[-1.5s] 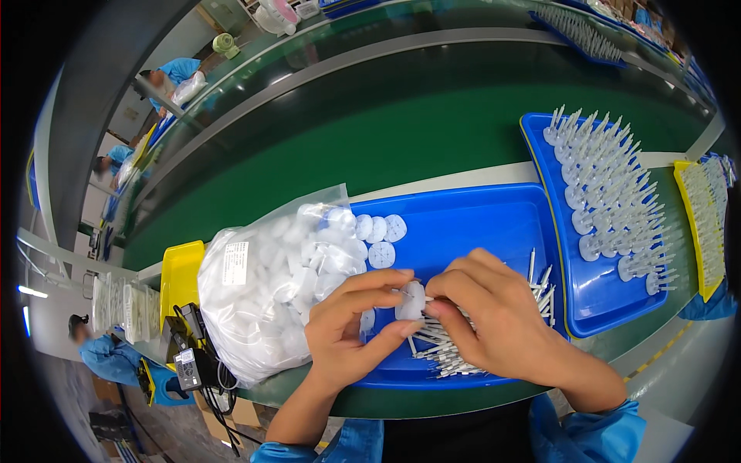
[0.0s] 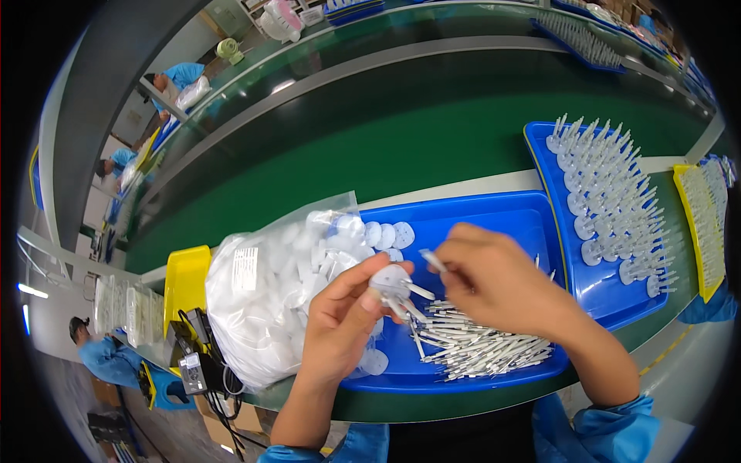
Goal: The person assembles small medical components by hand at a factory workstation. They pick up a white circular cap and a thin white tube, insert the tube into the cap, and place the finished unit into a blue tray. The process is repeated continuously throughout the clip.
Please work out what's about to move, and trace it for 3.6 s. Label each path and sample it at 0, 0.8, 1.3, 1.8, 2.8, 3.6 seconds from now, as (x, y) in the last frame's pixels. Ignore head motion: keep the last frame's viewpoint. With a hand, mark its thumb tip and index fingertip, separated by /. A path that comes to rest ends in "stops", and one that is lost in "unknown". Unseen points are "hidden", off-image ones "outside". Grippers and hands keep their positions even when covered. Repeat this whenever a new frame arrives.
white circular cap: (390, 284) (422, 301) (428, 305) (425, 309) (431, 311) (431, 306)
thin white tube: (434, 260) (450, 303) (451, 311) (449, 318) (450, 308) hidden
left hand: (371, 294)/(387, 258) (410, 320)/(415, 298) (422, 330)/(421, 305) (414, 329)/(419, 306) (431, 334)/(428, 298) (435, 327)/(443, 313)
right hand: (442, 288)/(445, 275) (460, 310)/(460, 302) (456, 323)/(464, 315) (455, 326)/(460, 317) (452, 313)/(458, 306) (456, 313)/(457, 304)

